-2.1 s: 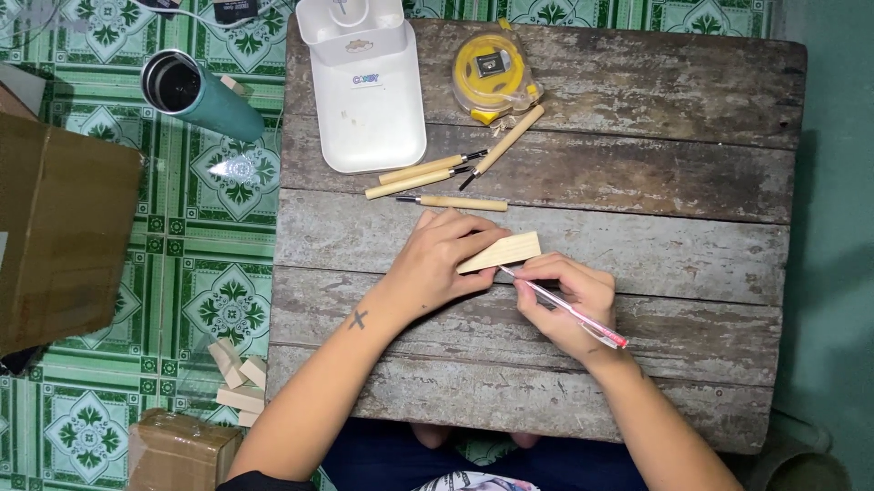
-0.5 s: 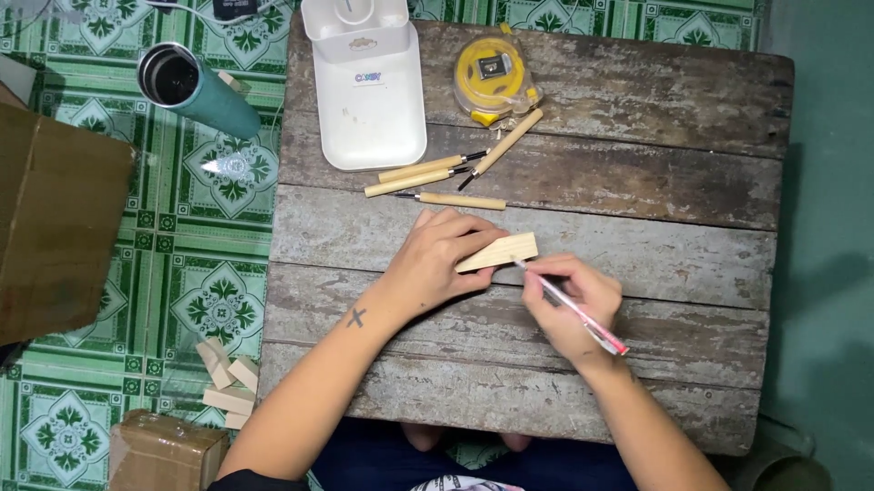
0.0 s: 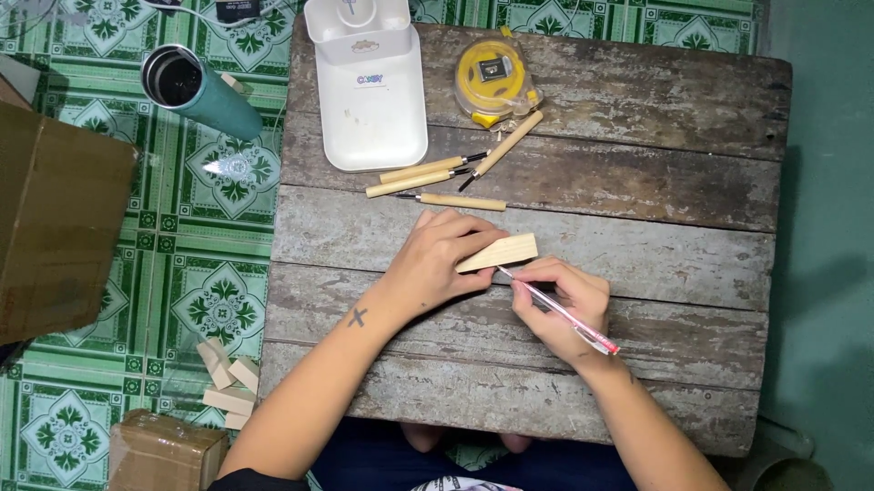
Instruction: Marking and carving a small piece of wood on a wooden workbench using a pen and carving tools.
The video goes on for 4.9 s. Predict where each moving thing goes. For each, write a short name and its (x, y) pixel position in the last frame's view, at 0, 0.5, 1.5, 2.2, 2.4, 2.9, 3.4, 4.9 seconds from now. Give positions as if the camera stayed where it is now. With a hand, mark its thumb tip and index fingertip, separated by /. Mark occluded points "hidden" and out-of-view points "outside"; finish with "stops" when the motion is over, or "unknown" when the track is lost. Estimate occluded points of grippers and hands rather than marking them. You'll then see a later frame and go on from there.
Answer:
right hand: (509, 279)/(518, 282) (510, 278)/(516, 281) (522, 267)/(525, 269) (531, 264)/(534, 264) (515, 272)/(519, 275) (528, 268)/(528, 266) (526, 265)/(527, 267) (530, 258)/(531, 260)

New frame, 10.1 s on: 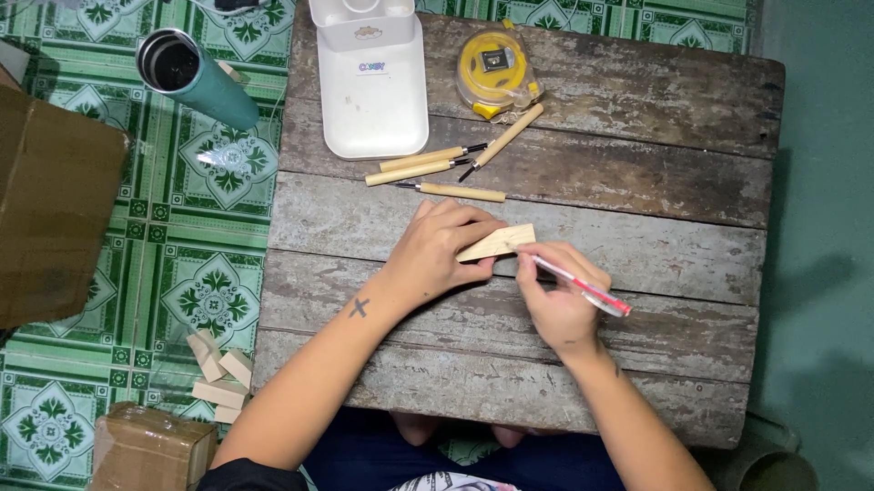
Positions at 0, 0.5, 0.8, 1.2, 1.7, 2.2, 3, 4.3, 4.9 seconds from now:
red and clear pen: (569, 280) (574, 279) (573, 279) (572, 281) (573, 282) (563, 284) (572, 290) (611, 282) (588, 215)
right hand: (522, 252)/(518, 250) (526, 247)/(521, 247) (529, 248)/(525, 244) (535, 246)/(528, 239) (532, 246)/(528, 241) (522, 250)/(516, 248) (521, 255)/(516, 252) (549, 271)/(545, 268) (536, 233)/(531, 230)

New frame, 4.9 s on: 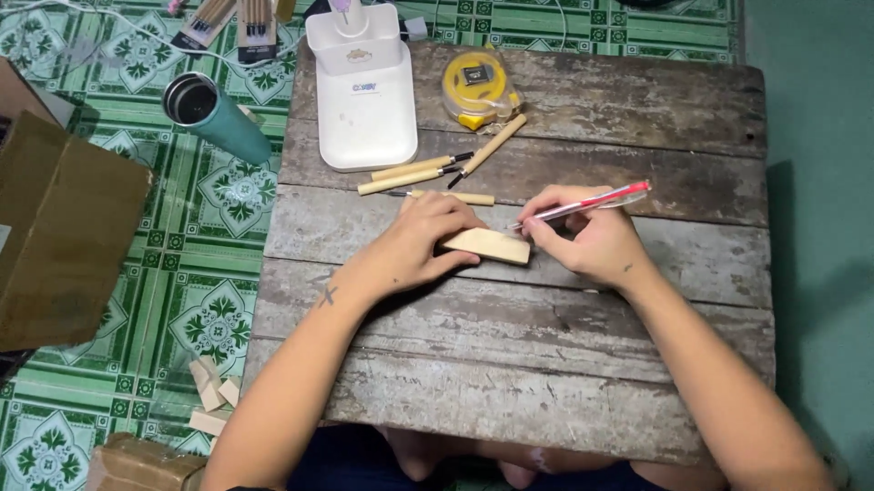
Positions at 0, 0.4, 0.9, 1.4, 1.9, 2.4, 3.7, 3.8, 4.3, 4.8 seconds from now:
red and clear pen: (580, 206) (564, 216) (562, 210) stops
right hand: (529, 227)/(524, 225) (517, 236)/(515, 233) (515, 229)/(510, 233) (515, 230)/(510, 236) (518, 231)/(514, 239) (517, 234)/(513, 240) (520, 240)/(518, 243) (521, 234)/(515, 240) stops

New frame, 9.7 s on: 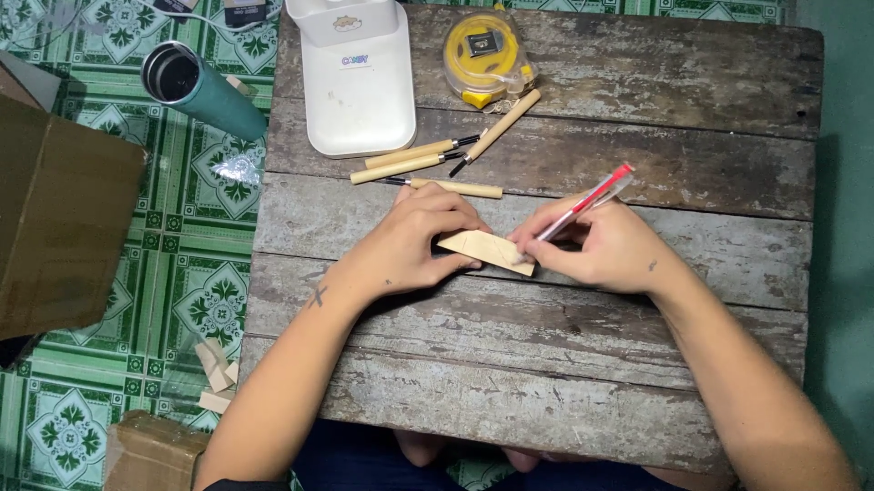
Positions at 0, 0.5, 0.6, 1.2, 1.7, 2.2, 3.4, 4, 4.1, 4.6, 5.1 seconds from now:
small pale wooden block: (486, 251) (487, 252) (487, 251) (496, 234) (499, 198) (526, 213) (475, 172) (486, 192) (484, 198) (464, 205) (377, 130)
red and clear pen: (574, 214) (575, 214) (573, 213) (624, 174) (634, 188) (638, 196) (591, 264) (584, 201) (583, 196) (572, 191) (531, 159)
wooden-handled carving tool: (447, 185) (447, 185) (447, 185) (447, 185) (447, 185) (447, 185) (447, 185) (462, 198) (464, 220) (454, 245) (454, 245)
left hand: (479, 272)/(482, 237) (480, 273)/(483, 238) (479, 273)/(484, 237) (493, 255)/(495, 219) (472, 182)/(488, 210) (515, 232)/(516, 198) (486, 195)/(498, 162) (490, 211)/(489, 175) (482, 210)/(487, 173) (480, 219)/(478, 180) (378, 139)/(378, 113)
right hand: (538, 251)/(527, 254) (540, 250)/(529, 253) (542, 251)/(531, 255) (576, 187)/(559, 189) (548, 200)/(578, 150) (563, 186)/(583, 153) (541, 242)/(535, 228) (572, 179)/(561, 168) (575, 183)/(563, 163) (576, 186)/(558, 163) (533, 189)/(532, 155)

